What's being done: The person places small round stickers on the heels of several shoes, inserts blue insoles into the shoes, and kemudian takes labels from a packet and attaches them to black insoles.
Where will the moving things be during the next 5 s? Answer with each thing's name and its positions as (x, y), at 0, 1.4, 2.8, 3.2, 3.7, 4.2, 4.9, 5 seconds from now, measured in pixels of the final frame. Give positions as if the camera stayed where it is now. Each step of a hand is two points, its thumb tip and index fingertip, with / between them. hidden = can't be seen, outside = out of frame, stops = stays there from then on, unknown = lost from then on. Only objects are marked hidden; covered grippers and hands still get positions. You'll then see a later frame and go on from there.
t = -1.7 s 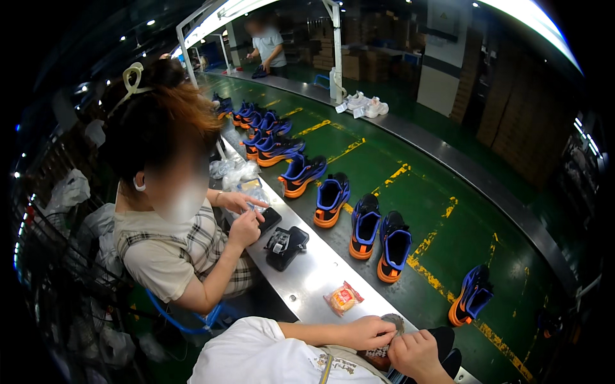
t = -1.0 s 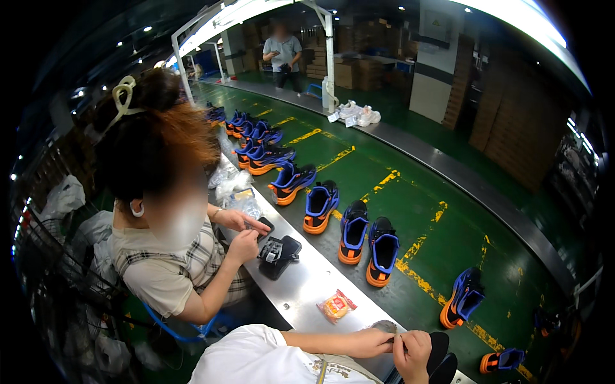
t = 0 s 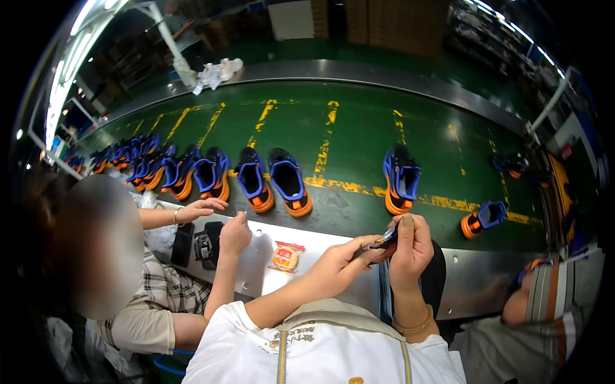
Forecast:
black cracker packet: (382, 241) (367, 243) (384, 274) (355, 261) (345, 269) (363, 265) (483, 312) (493, 312)
torn silver wrapper strip: hidden (460, 222) hidden (384, 256) hidden hidden (405, 271) (405, 271)
left hand: (372, 257)/(381, 241) (348, 263)/(361, 236) (373, 293)/(382, 263) (347, 275)/(353, 252) (339, 280)/(341, 261) (358, 278)/(360, 258) (436, 331)/(459, 311) (454, 332)/(475, 313)
right hand: (402, 220)/(394, 223) (501, 195)/(487, 197) (362, 275)/(363, 273) (389, 248)/(395, 246) (373, 272)/(377, 269) (398, 266)/(401, 246) (485, 298)/(484, 288) (499, 298)/(496, 290)

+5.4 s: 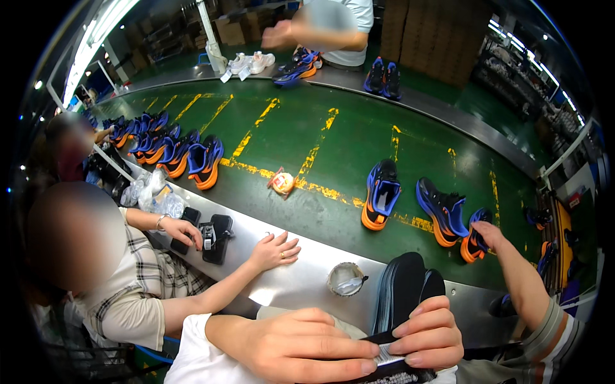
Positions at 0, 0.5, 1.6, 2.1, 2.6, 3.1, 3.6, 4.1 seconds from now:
black cracker packet: (387, 365) (393, 363) (433, 381) (429, 377) (364, 314) (378, 367) (390, 383) outside
left hand: (337, 362)/(356, 357) (351, 360)/(374, 350) outside/(415, 374) outside/(424, 370) (351, 324)/(363, 302) (355, 368)/(370, 358) outside outside
right hand: (405, 358)/(404, 351) (408, 367)/(414, 357) outside/(454, 380) (441, 383)/(444, 372) (373, 322)/(378, 304) (404, 360)/(396, 356) outside outside

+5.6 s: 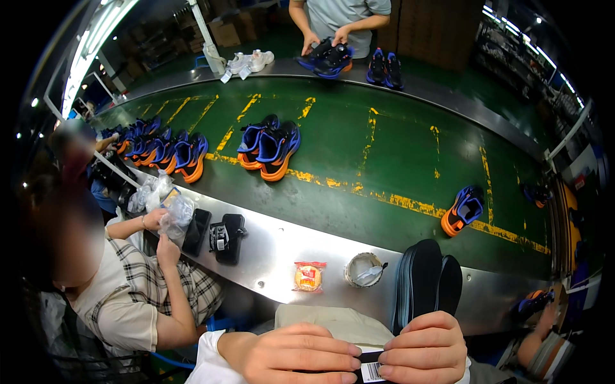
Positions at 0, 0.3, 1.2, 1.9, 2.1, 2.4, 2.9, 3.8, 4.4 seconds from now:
black cracker packet: (368, 369) (347, 352) (326, 296) (321, 302) (319, 294) (335, 275) (386, 288) (347, 297) (338, 298)
cut-off plastic bottle cup: (364, 270) (364, 270) (364, 270) (364, 270) (364, 270) (364, 270) (364, 270) (364, 270) (384, 275)
left hand: (333, 379)/(350, 371) (319, 359)/(343, 315) (324, 307)/(331, 289) (318, 311)/(323, 295) (317, 303)/(320, 287) (335, 292)/(343, 276) (376, 301)/(386, 274) (341, 310)/(359, 287) (336, 305)/(338, 294)
right hand: (396, 378)/(391, 368) (383, 342)/(372, 328) (384, 285)/(385, 266) (368, 342)/(361, 366) (396, 311)/(392, 302) (382, 294)/(389, 248) (398, 293)/(407, 274) (402, 307)/(415, 266) (377, 301)/(381, 270)

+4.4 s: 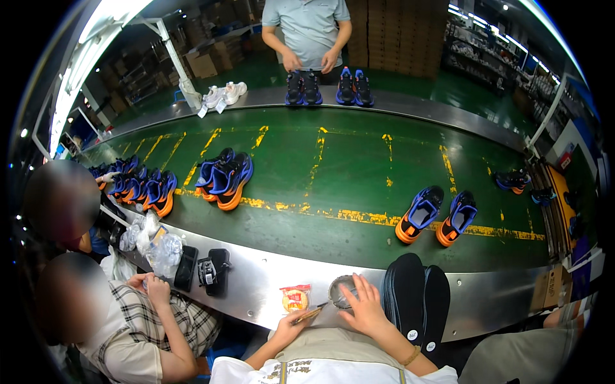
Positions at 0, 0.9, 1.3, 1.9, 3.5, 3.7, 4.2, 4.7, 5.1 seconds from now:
black cracker packet: (309, 314) (309, 292) (306, 296) (337, 290) (276, 211) (303, 215) (382, 254) (460, 339) (480, 365)
cut-off plastic bottle cup: (344, 292) (340, 300) (338, 303) (369, 305) stops
black, blue and orange sneaker: (294, 88) hidden hidden hidden (300, 170) (355, 188) (413, 193) stops
black, blue and orange sneaker: (311, 88) hidden hidden hidden (327, 174) (384, 192) (436, 208) stops
left hand: (308, 320)/(310, 311) (313, 298)/(312, 288) (313, 304)/(311, 292) (338, 302)/(336, 286) (272, 232)/(266, 199) (295, 234)/(292, 205) (350, 278)/(366, 240) (371, 373)/(415, 338) (417, 382)/(462, 367)
right hand: (341, 316)/(340, 288) (342, 320)/(343, 285) (340, 322)/(341, 288) (358, 322)/(366, 278) (298, 190)/(310, 183) (358, 213)/(370, 204) (416, 238)/(408, 200) (436, 330)/(431, 327) (472, 344)/(473, 340)

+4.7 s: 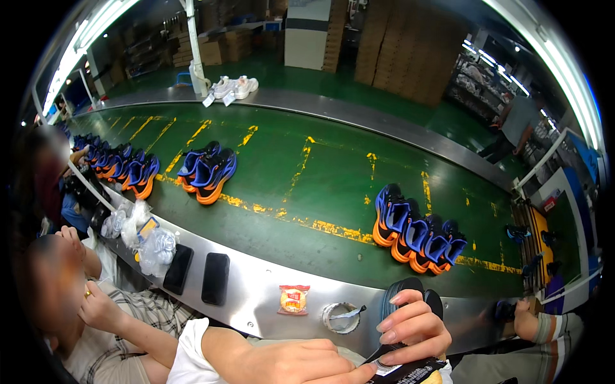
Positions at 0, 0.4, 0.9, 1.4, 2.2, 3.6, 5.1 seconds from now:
black cracker packet: (404, 372) outside outside outside outside (460, 369) (353, 318)
left hand: outside/(370, 368) outside outside outside outside (425, 380)/(446, 370) (318, 296)/(313, 288)
right hand: (387, 361)/(383, 359) (413, 375)/(413, 373) (441, 375)/(446, 370) (458, 363)/(457, 358) (476, 364)/(477, 358) (470, 346)/(469, 332) (447, 315)/(450, 308)

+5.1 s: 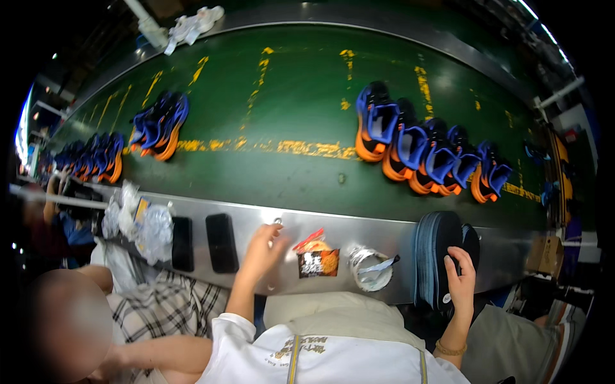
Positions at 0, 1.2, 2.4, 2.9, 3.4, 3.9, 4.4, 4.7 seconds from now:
black, blue and orange sneaker: (376, 121) (411, 142) (379, 152) (373, 148) (378, 148) (378, 153) (376, 144) (375, 145)
black insole with round sticker: (446, 252) (469, 236) (397, 150) (391, 146) (388, 151) (396, 146) stops
left hand: (290, 240)/(284, 230) (402, 142)/(400, 119) (387, 138)/(377, 134) (385, 135)/(378, 144) (381, 133)/(371, 123) (387, 159)/(386, 147) (347, 121)/(349, 116) (350, 95)/(344, 97)
right hand: (447, 261)/(451, 251) (437, 267)/(452, 256) (392, 175)/(399, 173) (389, 178)/(389, 178) (390, 187)/(391, 185) (406, 212)/(407, 203) (407, 207)/(411, 192) (472, 289)/(486, 273)

